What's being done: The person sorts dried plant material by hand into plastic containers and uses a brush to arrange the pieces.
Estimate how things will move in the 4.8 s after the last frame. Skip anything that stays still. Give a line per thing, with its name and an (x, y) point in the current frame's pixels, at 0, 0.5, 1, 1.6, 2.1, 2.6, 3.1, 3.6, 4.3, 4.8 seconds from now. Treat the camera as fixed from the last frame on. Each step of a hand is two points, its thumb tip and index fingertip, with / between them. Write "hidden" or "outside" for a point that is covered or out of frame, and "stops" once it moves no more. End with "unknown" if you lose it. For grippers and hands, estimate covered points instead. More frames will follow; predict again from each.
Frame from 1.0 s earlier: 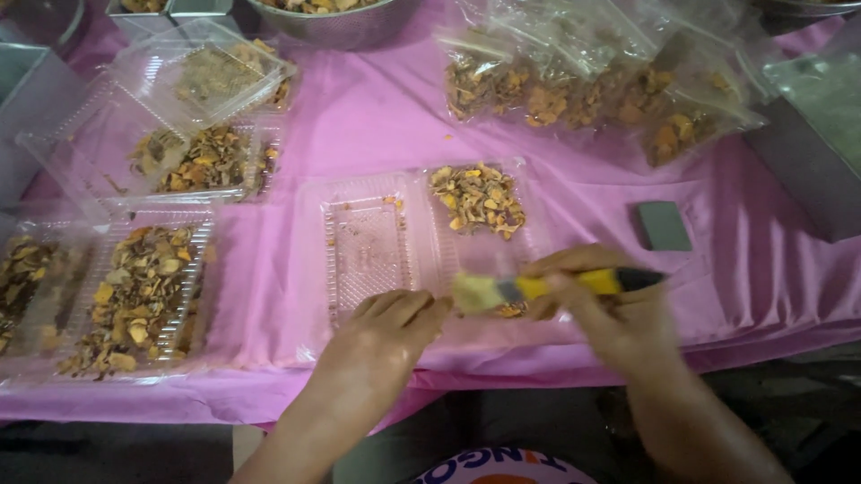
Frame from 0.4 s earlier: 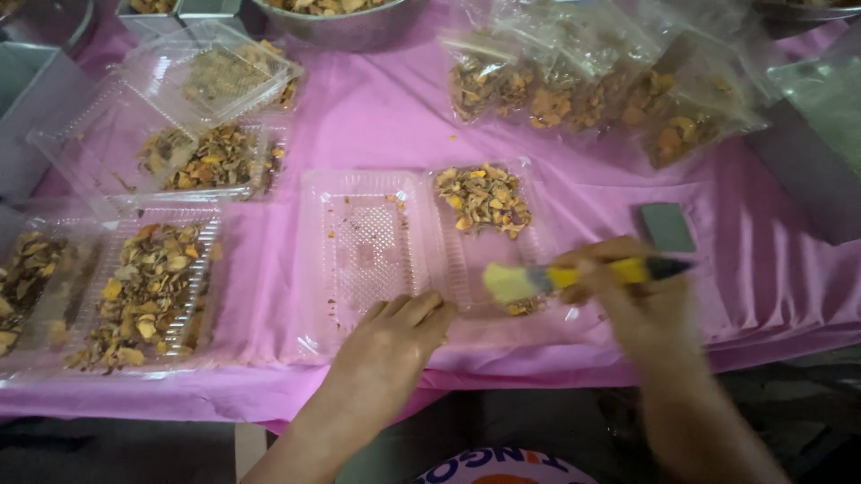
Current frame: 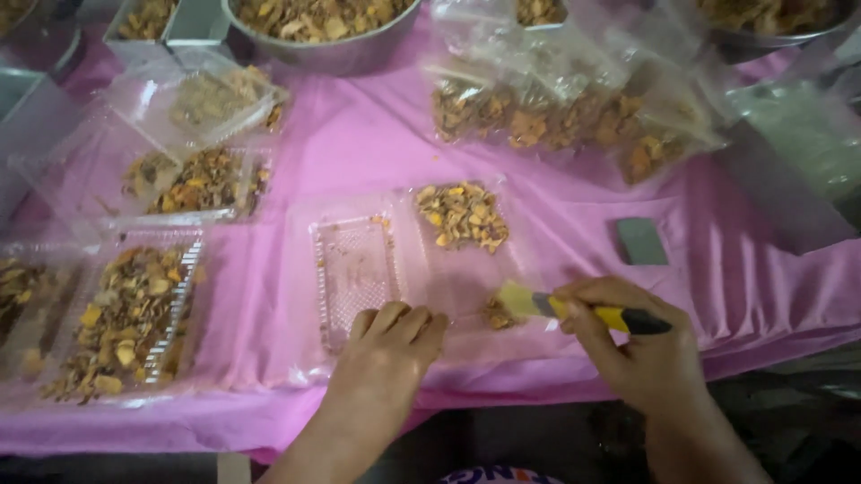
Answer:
yellow and black paintbrush: (581, 311) (577, 278) (578, 281) (578, 279) (582, 273) (583, 270) (600, 266) (627, 247) (510, 247) (550, 268)
small clump of dried plant bits: (502, 315) (503, 316) (518, 312) (511, 307) (505, 298) (466, 240) (467, 173) hidden hidden hidden
left hand: (415, 353)/(441, 324) (486, 304)/(503, 300) (520, 318)/(532, 329) (503, 314)/(496, 302) (500, 316)/(478, 325) (478, 230)/(472, 213) (460, 159)/(477, 170) (429, 249)/(477, 213) (432, 381)/(443, 357) (415, 384)/(435, 352)
right hand: (574, 306)/(566, 306) (566, 272)/(562, 266) (572, 275)/(569, 270) (573, 280)/(563, 264) (579, 269)/(570, 257) (594, 261)/(581, 255) (605, 257)/(589, 246) (633, 229)/(611, 230) (503, 241)/(499, 247) (541, 255)/(537, 266)

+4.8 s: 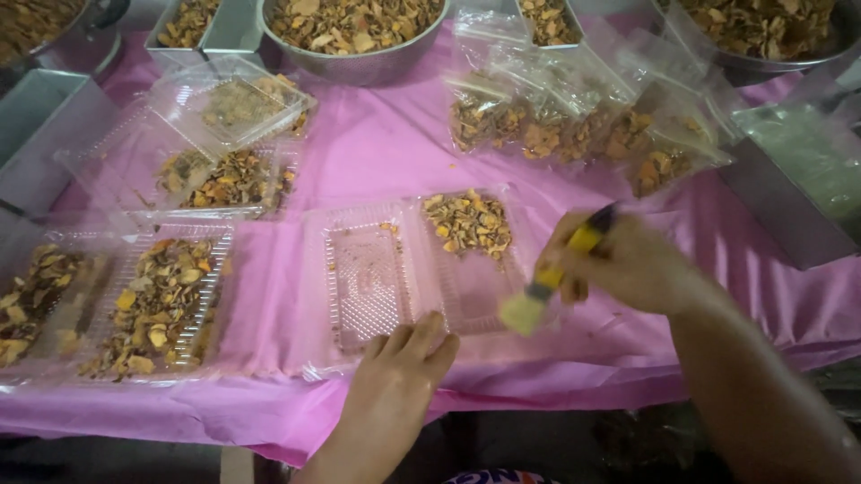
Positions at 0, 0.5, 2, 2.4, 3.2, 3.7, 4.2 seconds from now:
yellow and black paintbrush: (560, 266) (559, 230) (539, 258) (560, 270) (470, 214) (442, 230) (511, 205)
clear clamshell container with dried pieces: (422, 276) (428, 275) (483, 318) (482, 315) (472, 266) (471, 273) (480, 269)
left hand: (427, 374)/(446, 343) (430, 371)/(454, 340) (337, 355)/(378, 316) (407, 351)/(414, 333) (450, 334)/(446, 304) (405, 345)/(378, 298) (417, 353)/(380, 302)
right hand: (551, 253)/(547, 264) (546, 220)/(539, 226) (531, 284)/(516, 244) (591, 324)/(536, 294) (464, 228)/(446, 212) (435, 234)/(423, 234) (500, 194)/(485, 180)

